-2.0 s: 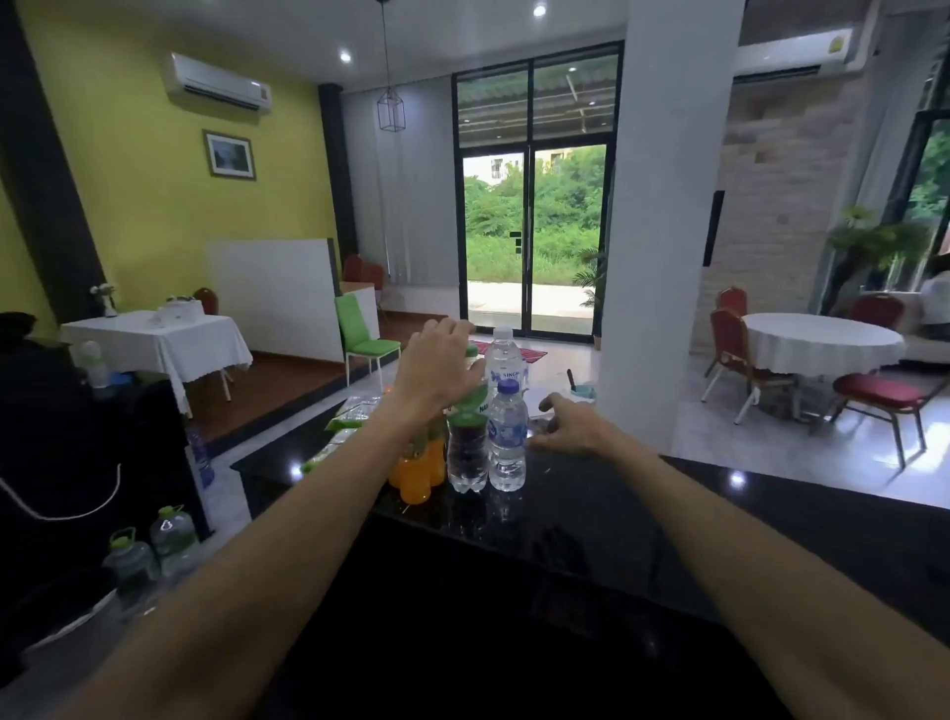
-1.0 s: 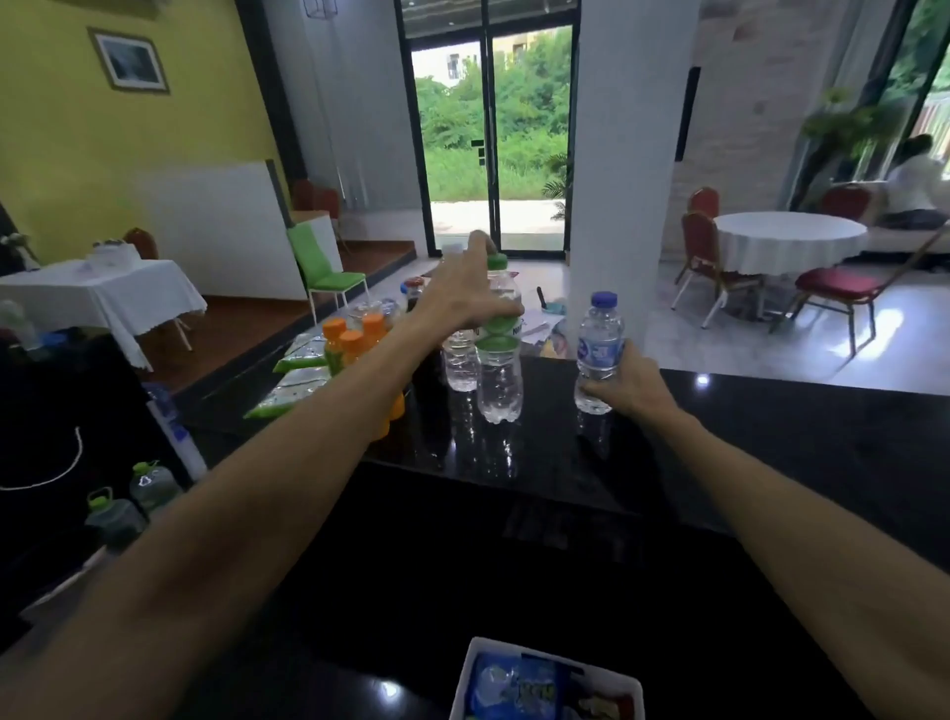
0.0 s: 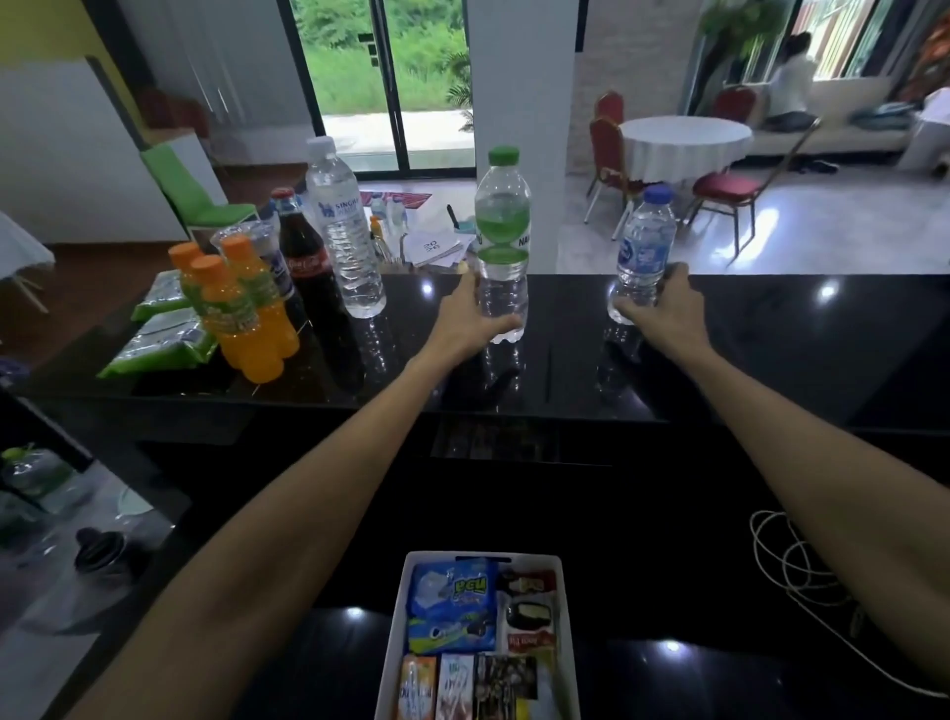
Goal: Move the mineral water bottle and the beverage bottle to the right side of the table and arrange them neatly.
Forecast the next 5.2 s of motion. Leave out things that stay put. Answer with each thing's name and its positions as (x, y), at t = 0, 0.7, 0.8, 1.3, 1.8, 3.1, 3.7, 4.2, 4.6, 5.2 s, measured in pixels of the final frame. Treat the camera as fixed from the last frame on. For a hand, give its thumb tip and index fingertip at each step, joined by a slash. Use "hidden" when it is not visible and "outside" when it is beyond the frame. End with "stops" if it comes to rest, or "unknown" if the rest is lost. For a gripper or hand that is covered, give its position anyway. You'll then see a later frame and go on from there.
small blue-capped water bottle: (643, 255) (788, 234) (791, 230) (777, 223) (771, 223) (800, 218) (800, 220) stops
clear bottle with green cap and label: (503, 248) (691, 217) (710, 212) (730, 202) (724, 204) (751, 195) stops
left hand: (520, 326)/(493, 283) (695, 292)/(665, 251) (710, 286)/(677, 246) (724, 292)/(693, 251) (717, 284)/(685, 245) (739, 275)/(703, 254) (742, 278)/(703, 258) (719, 293)/(680, 250) (530, 295)/(494, 257) (269, 195)/(241, 154)
right hand: (613, 299)/(651, 280) (750, 281)/(787, 264) (755, 279)/(785, 260) (737, 283)/(772, 261) (733, 281)/(769, 260) (760, 271)/(790, 264) (761, 274)/(790, 265) (758, 277)/(810, 264) (617, 269)/(635, 253) (342, 226)/(372, 193)

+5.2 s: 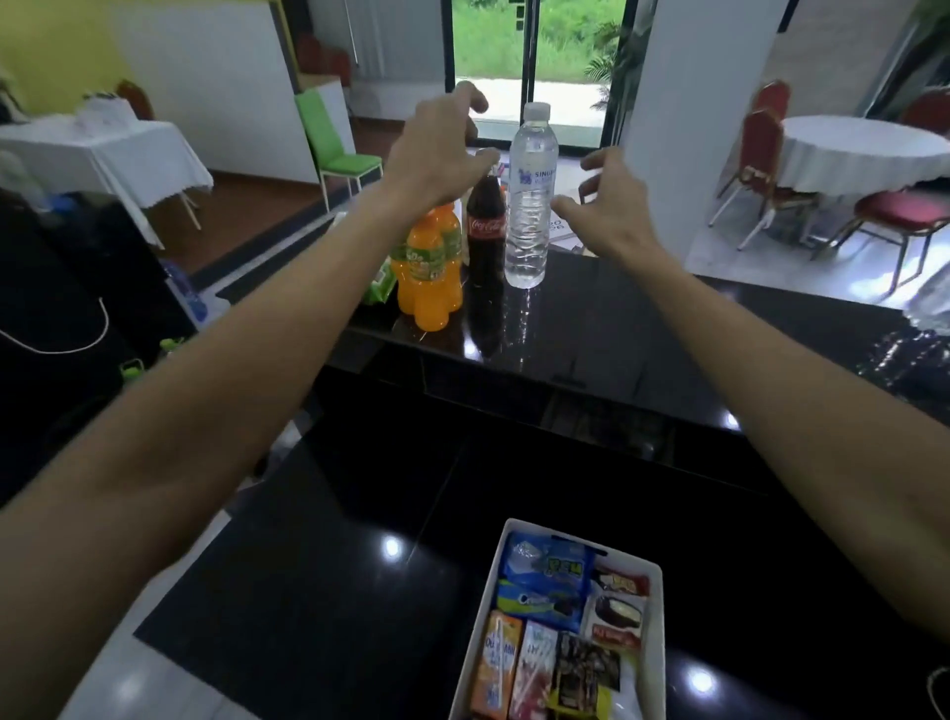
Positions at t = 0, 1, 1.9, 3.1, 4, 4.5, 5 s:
tall white-capped water bottle: (530, 199) (599, 201) (838, 222) (914, 218) stops
glass Coca-Cola bottle: (485, 223) (533, 218) (714, 240) (823, 238) (833, 237) stops
left hand: (498, 155)/(480, 111) (554, 155)/(535, 165) (751, 173)/(731, 179) (820, 289)/(792, 260) (819, 302)/(792, 261) (823, 302)/(788, 267) (823, 303)/(786, 274)
right hand: (552, 195)/(585, 165) (569, 242)/(606, 214) (788, 269)/(840, 238) (839, 297)/(889, 279) (840, 303)/(892, 274) stops

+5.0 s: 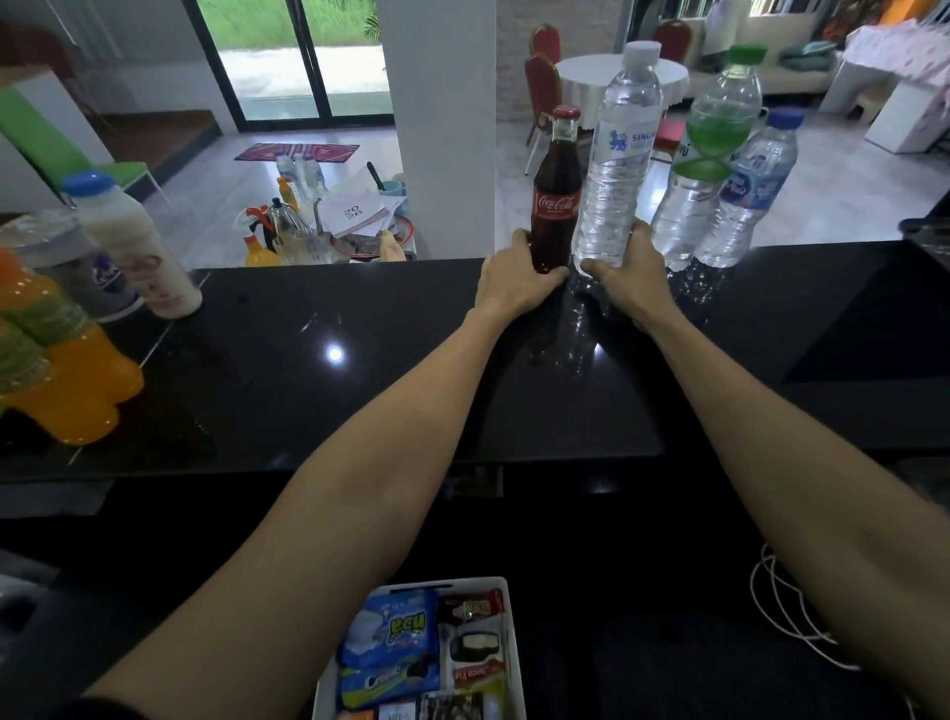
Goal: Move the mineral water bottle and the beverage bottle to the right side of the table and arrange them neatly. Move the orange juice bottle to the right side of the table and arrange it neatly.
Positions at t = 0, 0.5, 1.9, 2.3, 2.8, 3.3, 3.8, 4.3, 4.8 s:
small orange juice bottle: (37, 389) (37, 389) outside (91, 339) (416, 317) (436, 308) (420, 282) (423, 281) (438, 277)
small orange juice bottle: (64, 330) (64, 330) (12, 335) (204, 280) (466, 291) (493, 291) (488, 243) (489, 216) (468, 236)
left hand: (566, 268)/(531, 242) (466, 279)/(437, 225) (15, 348)/outside (117, 314)/(62, 270) (454, 305)/(425, 252) (444, 369)/(429, 324) (433, 335)/(414, 303) (429, 342)/(412, 308) (450, 338)/(426, 310)
right hand: (584, 264)/(617, 223) (554, 287)/(580, 243) outside (163, 212)/(187, 180) (440, 209)/(490, 225) (470, 293)/(514, 261) (478, 289)/(496, 288) (485, 259)/(499, 264) (491, 312)/(501, 286)

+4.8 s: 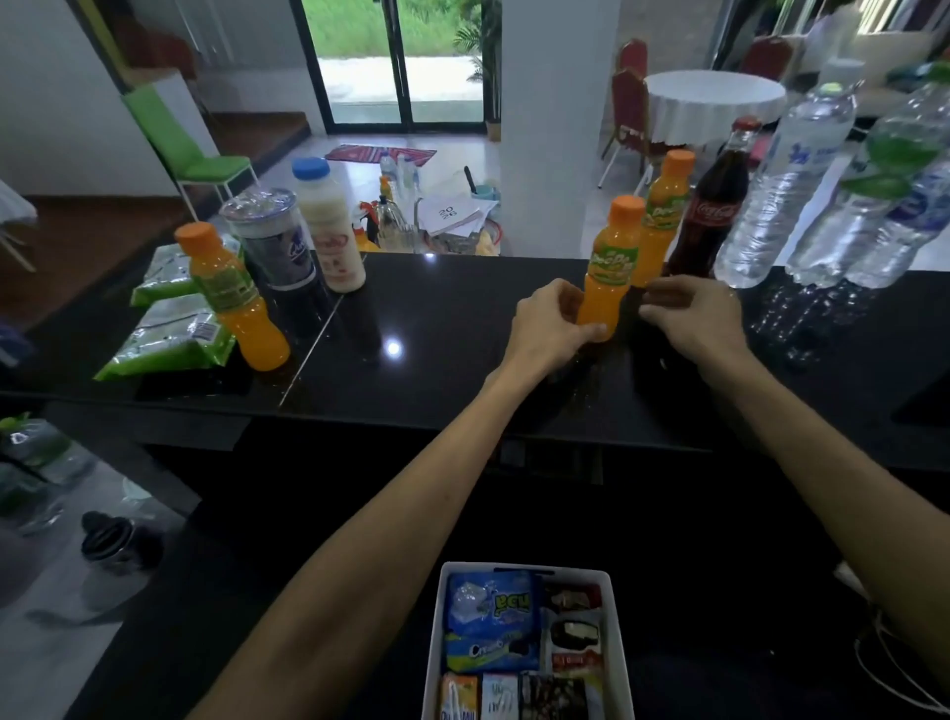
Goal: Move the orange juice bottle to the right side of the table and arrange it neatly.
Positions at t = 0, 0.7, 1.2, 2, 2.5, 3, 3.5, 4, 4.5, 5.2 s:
small orange juice bottle: (612, 270) (680, 243) (672, 214) stops
small orange juice bottle: (233, 297) (233, 297) (233, 297) (233, 297) (235, 292) (268, 288) (287, 289) (559, 272) (697, 281) (676, 268)
left hand: (607, 329)/(581, 302) (653, 307)/(636, 276) (630, 324)/(605, 270) (223, 350)/(177, 323) (239, 309)/(192, 259) (271, 316)/(236, 270) (299, 316)/(273, 293) (567, 302)/(540, 265) (705, 310)/(681, 267) (684, 310)/(666, 272)
right hand: (641, 309)/(649, 285) (674, 302)/(681, 273) (679, 307)/(692, 294) (325, 343)/(323, 321) (248, 374)/(279, 327) (272, 352)/(290, 306) (301, 344)/(303, 300) (562, 325)/(561, 286) (685, 338)/(684, 300) (651, 336)/(664, 268)

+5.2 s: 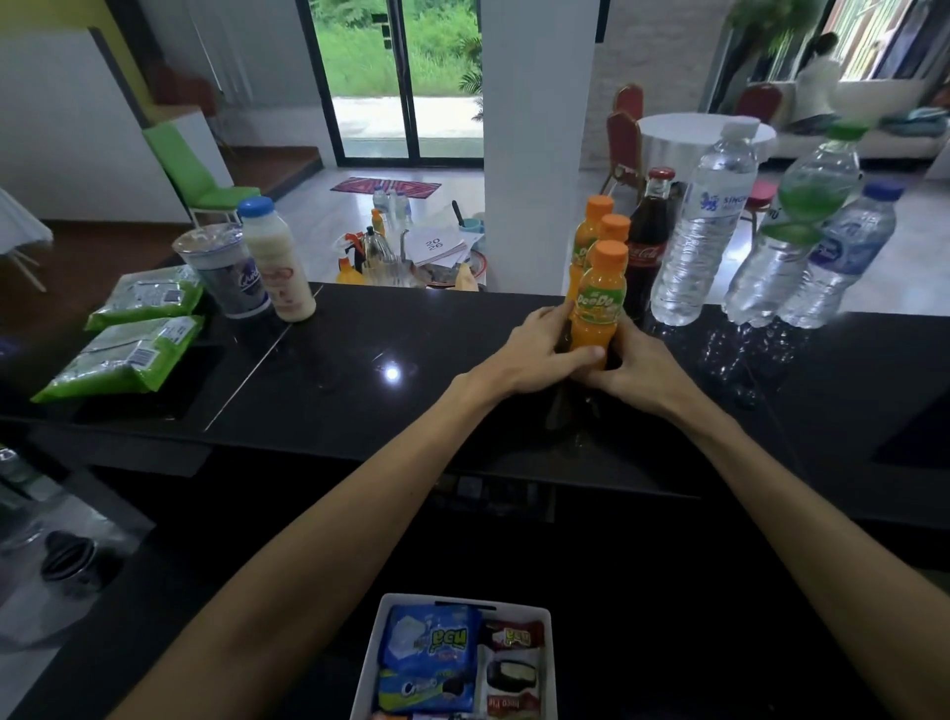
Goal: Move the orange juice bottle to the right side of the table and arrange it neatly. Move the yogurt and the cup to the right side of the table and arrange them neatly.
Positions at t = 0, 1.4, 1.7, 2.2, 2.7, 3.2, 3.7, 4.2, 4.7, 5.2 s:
white yogurt bottle with blue cap: (276, 260) (276, 260) (276, 260) (276, 260) (276, 260) (276, 260) (276, 260) (271, 258) (348, 233) (501, 237)
sealed plastic cup with dark label: (226, 272) (226, 272) (226, 272) (226, 272) (226, 272) (226, 272) (226, 272) (215, 270) (245, 261) (393, 249)
left hand: (600, 347)/(591, 309) (569, 359)/(560, 328) (567, 361)/(556, 333) (464, 354)/(454, 325) (175, 296)/(175, 292) (236, 375)/(231, 363) (202, 252)/(192, 233) (223, 244)/(210, 214) (257, 232)/(247, 208) (407, 223)/(407, 193)
right hand: (572, 371)/(589, 306) (581, 371)/(592, 333) (582, 371)/(592, 335) (568, 331)/(584, 315) (294, 285)/(302, 261) (282, 345)/(285, 330) (244, 241)/(256, 218) (224, 217)/(237, 197) (314, 190)/(329, 173) (483, 195)/(488, 175)

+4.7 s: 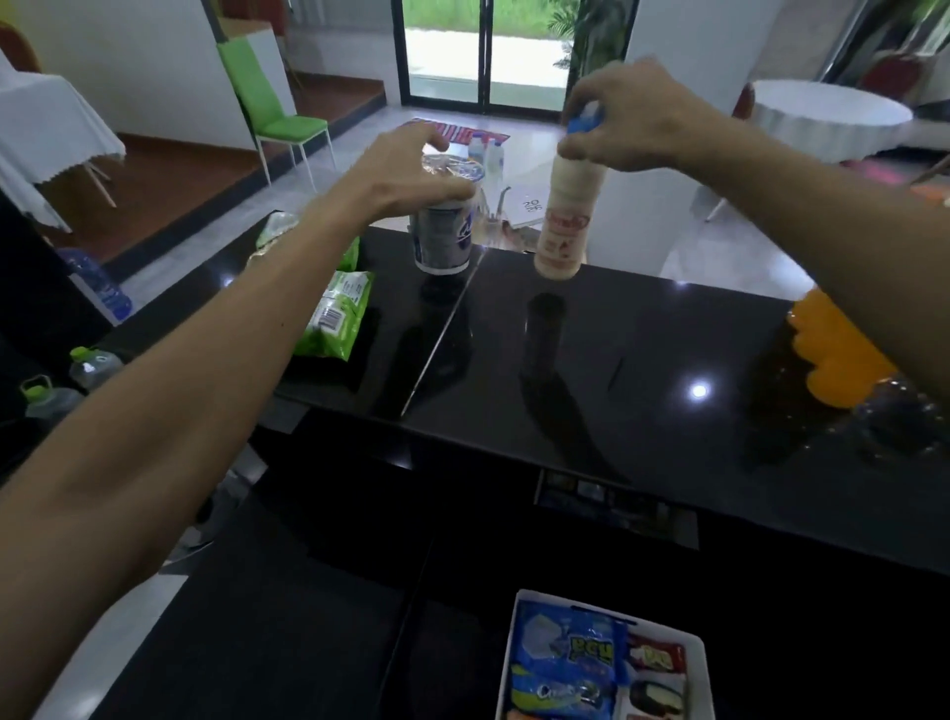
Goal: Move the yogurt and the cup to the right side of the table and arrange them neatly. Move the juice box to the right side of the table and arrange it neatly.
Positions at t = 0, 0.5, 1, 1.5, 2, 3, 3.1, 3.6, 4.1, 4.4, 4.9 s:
white yogurt bottle with blue cap: (572, 197) (774, 225) (801, 248) (806, 251) (820, 255) (825, 392) stops
sealed plastic cup with dark label: (444, 217) (636, 224) (730, 254) (719, 258) (725, 261) (733, 372) stops
left hand: (470, 184)/(445, 152) (670, 194)/(650, 155) (770, 234)/(751, 177) (754, 248)/(729, 189) (756, 254)/(718, 184) (604, 652)/(602, 587) (582, 694)/(583, 625) outside outside outside outside
right hand: (558, 140)/(570, 118) (779, 170)/(782, 143) (819, 192)/(821, 164) (831, 182)/(821, 167) (828, 182)/(829, 140) (644, 684)/(641, 631) (622, 713)/(621, 662) outside outside outside outside

